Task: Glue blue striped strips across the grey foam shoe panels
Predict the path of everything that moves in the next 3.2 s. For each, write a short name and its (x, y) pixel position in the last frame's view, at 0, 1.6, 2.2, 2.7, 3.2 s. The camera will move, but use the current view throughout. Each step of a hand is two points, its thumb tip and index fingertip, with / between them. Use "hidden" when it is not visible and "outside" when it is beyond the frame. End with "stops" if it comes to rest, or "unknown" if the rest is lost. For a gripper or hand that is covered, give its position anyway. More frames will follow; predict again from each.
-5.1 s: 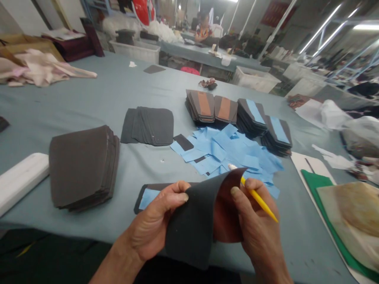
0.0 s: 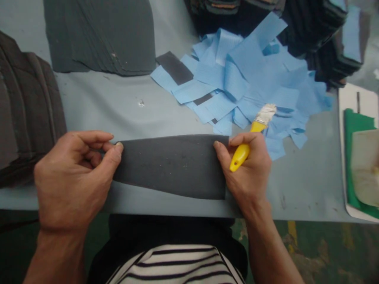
yellow-handled glue brush: (253, 136) (278, 145) hidden (329, 219) (313, 195)
left hand: (120, 146)/(111, 136) (99, 158)/(100, 141) unknown
right hand: (219, 143)/(232, 147) (233, 150)/(246, 151) (197, 275)/(177, 278) unknown

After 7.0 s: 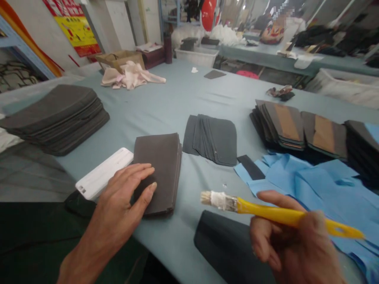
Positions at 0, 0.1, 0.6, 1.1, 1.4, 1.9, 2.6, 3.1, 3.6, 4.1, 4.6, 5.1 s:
yellow-handled glue brush: hidden (253, 203) (236, 183) (221, 171) (212, 182) (208, 183) (215, 210) (177, 193) (166, 179) (161, 207) (212, 199) (208, 188)
left hand: (154, 185)/(156, 171) (156, 185)/(158, 172) (160, 182)/(164, 170) (155, 181)/(164, 173) (155, 180)/(163, 174) (154, 179)/(163, 174) (149, 180)/(164, 172) (135, 169)/(157, 159) (136, 170)/(158, 168) (138, 170)/(158, 170) (153, 176)/(162, 173) (158, 181)/(164, 175)

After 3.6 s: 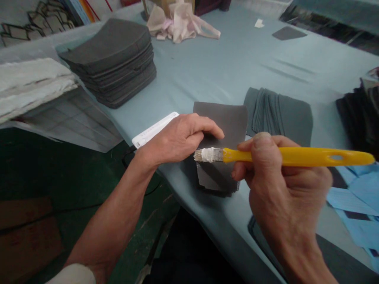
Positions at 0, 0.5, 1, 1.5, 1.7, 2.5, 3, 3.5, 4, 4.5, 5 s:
yellow-handled glue brush: (278, 156) (286, 193) (351, 200) (321, 182) (341, 216) (303, 169) (302, 140) (296, 114) (310, 88) (293, 123) (247, 130)
left hand: (199, 136)/(223, 139) (202, 137)/(223, 142) (221, 148)/(225, 146) (226, 154)/(227, 149) (228, 153)/(226, 149) (230, 166)/(235, 156) (226, 165)/(230, 155) (224, 164)/(229, 153) (231, 165)/(231, 156) (256, 198)/(246, 170) (248, 198)/(243, 173)
right hand: (252, 134)/(238, 152) (249, 164)/(245, 202) (353, 171)/(321, 191) (331, 155)/(293, 172) (327, 182)/(294, 202) (321, 147)/(286, 164) (320, 118)/(284, 140) (317, 89)/(285, 115) (332, 58)/(297, 90) (290, 94)/(276, 126) (226, 115)/(228, 143)

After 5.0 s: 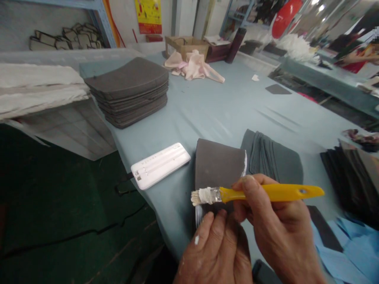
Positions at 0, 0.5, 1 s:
yellow-handled glue brush: (255, 193) (245, 159) (233, 130)
left hand: (249, 262)/(243, 227) (232, 244)/(238, 235) (235, 247)/(240, 230)
right hand: (236, 176)/(233, 196) (231, 142)/(226, 166) (228, 114)/(219, 134)

